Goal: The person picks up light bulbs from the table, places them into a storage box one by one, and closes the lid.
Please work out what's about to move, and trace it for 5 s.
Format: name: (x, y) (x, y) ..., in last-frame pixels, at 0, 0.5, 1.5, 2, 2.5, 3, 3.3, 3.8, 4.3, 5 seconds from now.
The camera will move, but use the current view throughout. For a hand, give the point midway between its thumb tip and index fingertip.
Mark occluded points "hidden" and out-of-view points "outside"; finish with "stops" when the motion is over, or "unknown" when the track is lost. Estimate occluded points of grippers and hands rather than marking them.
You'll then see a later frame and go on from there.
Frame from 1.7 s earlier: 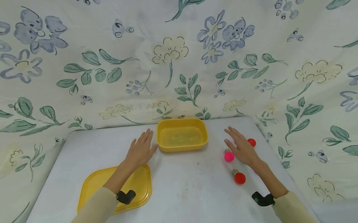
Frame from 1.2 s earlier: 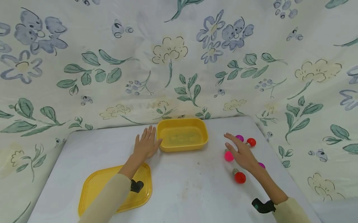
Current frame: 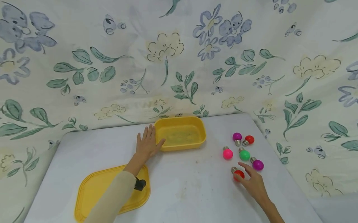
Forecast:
red light bulb: (238, 175) (238, 174) (215, 150) (197, 134) (182, 128) (176, 125) (173, 126) (171, 129) stops
right hand: (226, 167) (226, 171) (205, 150) (188, 134) (173, 128) (166, 124) (164, 125) (162, 129) stops

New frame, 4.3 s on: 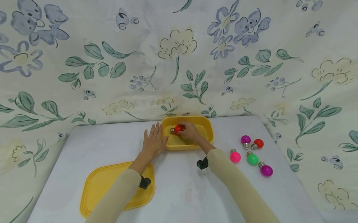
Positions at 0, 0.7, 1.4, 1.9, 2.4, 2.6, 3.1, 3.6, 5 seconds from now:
pink light bulb: (235, 157) (235, 157) (235, 157) (235, 157) (235, 157) (235, 157) (237, 155) (233, 151) (193, 127)
right hand: (168, 128) (170, 127) (181, 128) (202, 140) (224, 147) (225, 148) (225, 152) (221, 148) (182, 126)

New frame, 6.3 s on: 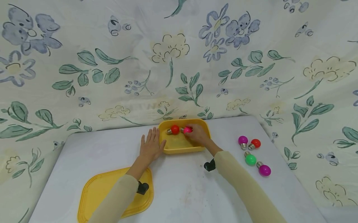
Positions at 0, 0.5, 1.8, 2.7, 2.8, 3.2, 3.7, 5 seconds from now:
purple light bulb: (264, 170) (264, 170) (264, 170) (264, 170) (264, 170) (264, 170) (265, 169) (247, 150)
right hand: (176, 130) (177, 129) (199, 133) (239, 153) (242, 155) (247, 161) (250, 164) (233, 148)

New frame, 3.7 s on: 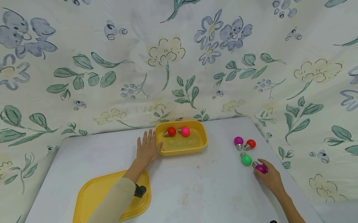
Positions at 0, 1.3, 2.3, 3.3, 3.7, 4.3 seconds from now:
purple light bulb: (260, 168) (243, 149) (193, 138) (174, 139) stops
right hand: (246, 165) (230, 148) (181, 137) (162, 138) stops

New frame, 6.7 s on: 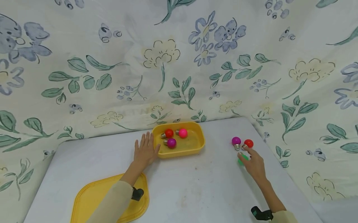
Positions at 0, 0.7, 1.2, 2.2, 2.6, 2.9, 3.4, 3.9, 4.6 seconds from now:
green light bulb: (243, 160) (243, 159) (243, 158) (229, 150) (214, 140) (203, 138) (190, 137) (185, 139) (182, 140)
right hand: (231, 150) (231, 156) (232, 157) (217, 149) (203, 140) (192, 137) (180, 137) (175, 139) (171, 139)

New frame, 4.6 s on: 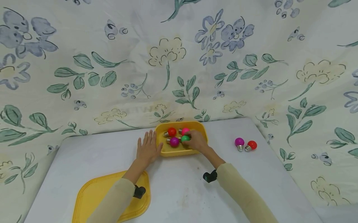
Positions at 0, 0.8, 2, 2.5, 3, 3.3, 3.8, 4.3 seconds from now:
purple light bulb: (239, 143) (239, 143) (239, 143) (239, 143) (239, 142) (238, 142) (233, 142) (221, 135)
right hand: (174, 138) (174, 139) (206, 135) (227, 138) (230, 138) (228, 140) (222, 140) (211, 133)

